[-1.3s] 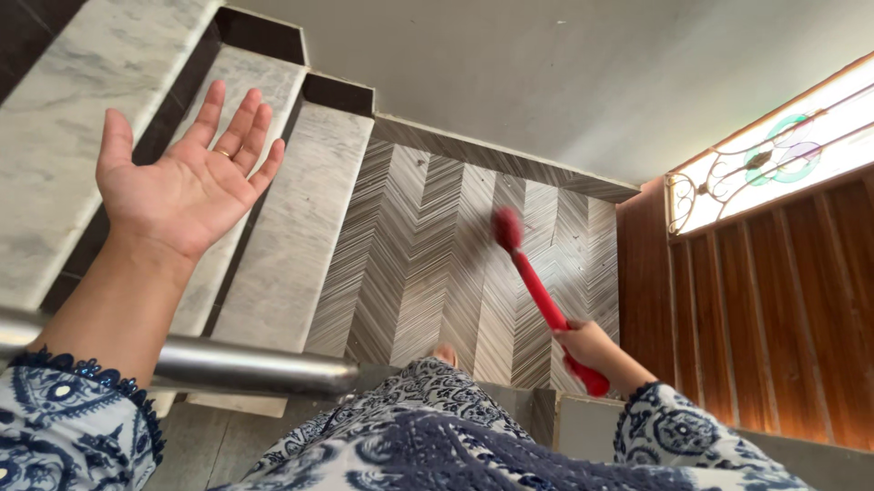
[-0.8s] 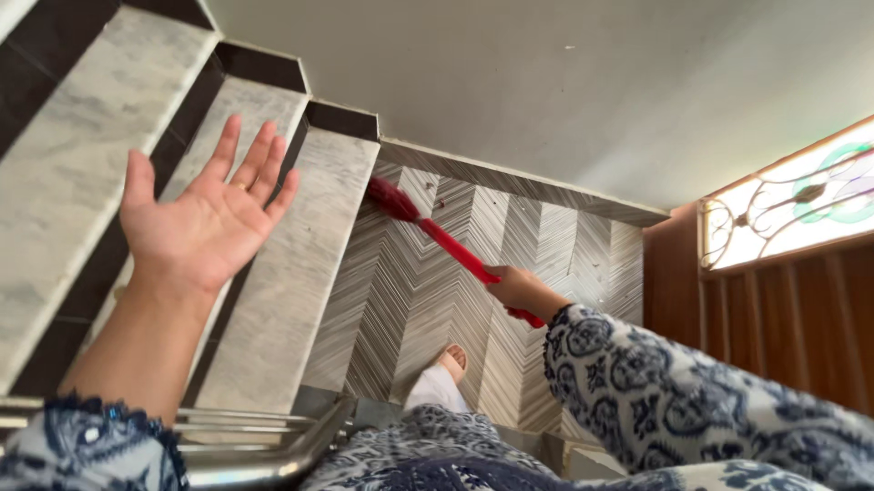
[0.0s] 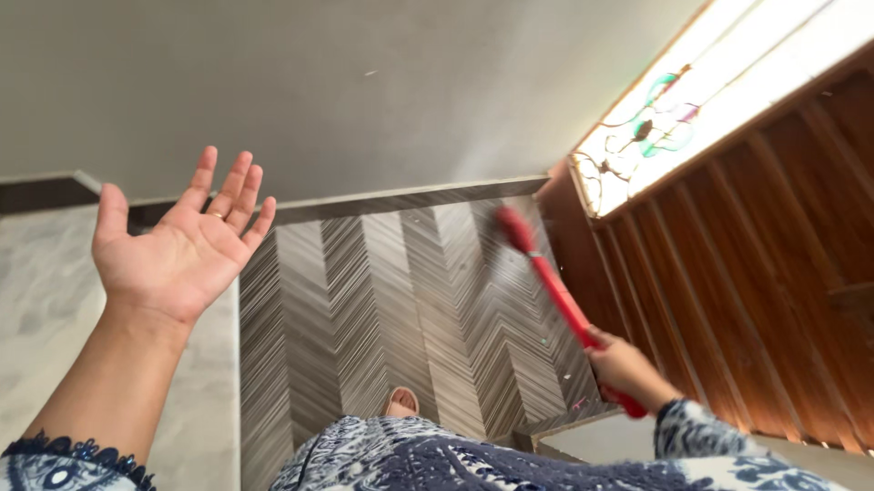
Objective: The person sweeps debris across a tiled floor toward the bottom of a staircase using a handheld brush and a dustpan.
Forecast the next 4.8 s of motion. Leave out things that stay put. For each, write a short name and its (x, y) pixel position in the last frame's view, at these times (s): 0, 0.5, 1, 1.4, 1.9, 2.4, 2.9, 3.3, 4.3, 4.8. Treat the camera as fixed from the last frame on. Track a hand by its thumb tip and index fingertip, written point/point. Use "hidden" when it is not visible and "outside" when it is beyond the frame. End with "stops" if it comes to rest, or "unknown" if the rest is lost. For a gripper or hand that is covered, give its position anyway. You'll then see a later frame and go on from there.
red handheld broom: (560, 297) (590, 335) (545, 271) (624, 252) (542, 260) (571, 248) (562, 213) (587, 182) (595, 219) (603, 218)
left hand: (105, 179)/(211, 150) (222, 78)/(304, 72) outside outside outside outside outside outside stops
right hand: (591, 352)/(589, 328) (622, 394)/(621, 372) (599, 330)/(590, 304) (624, 282)/(635, 273) (528, 276)/(549, 278) (548, 240)/(549, 244) (543, 197)/(542, 199) (579, 171)/(570, 176) (580, 211)/(585, 219) (595, 214)/(581, 216)

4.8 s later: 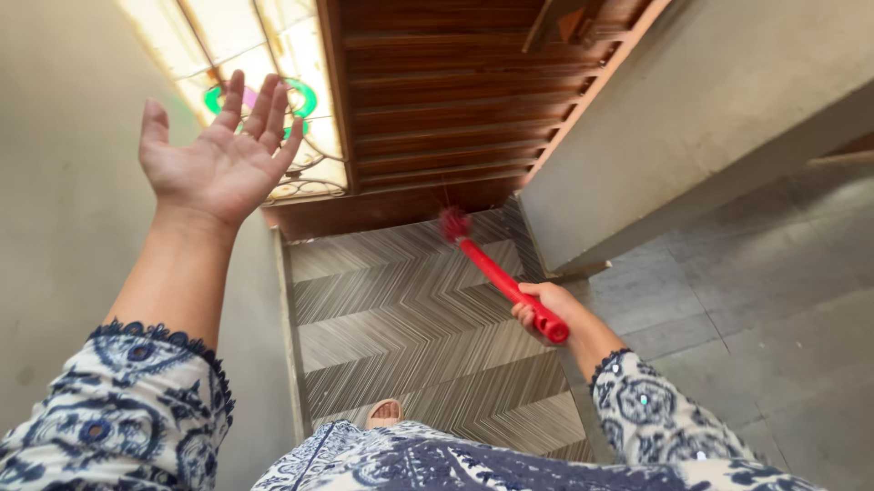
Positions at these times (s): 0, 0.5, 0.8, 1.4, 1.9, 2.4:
red handheld broom: (494, 273) (490, 274) (474, 305) (576, 479) outside outside
left hand: (149, 99)/(237, 75) (202, 81)/(287, 71) (252, 64)/(328, 68) (482, 156)/(553, 187) (570, 251)/(639, 293) (745, 322)/(846, 389)
right hand: (520, 288)/(517, 305) (513, 294)/(508, 295) (506, 324)/(499, 340) outside outside outside

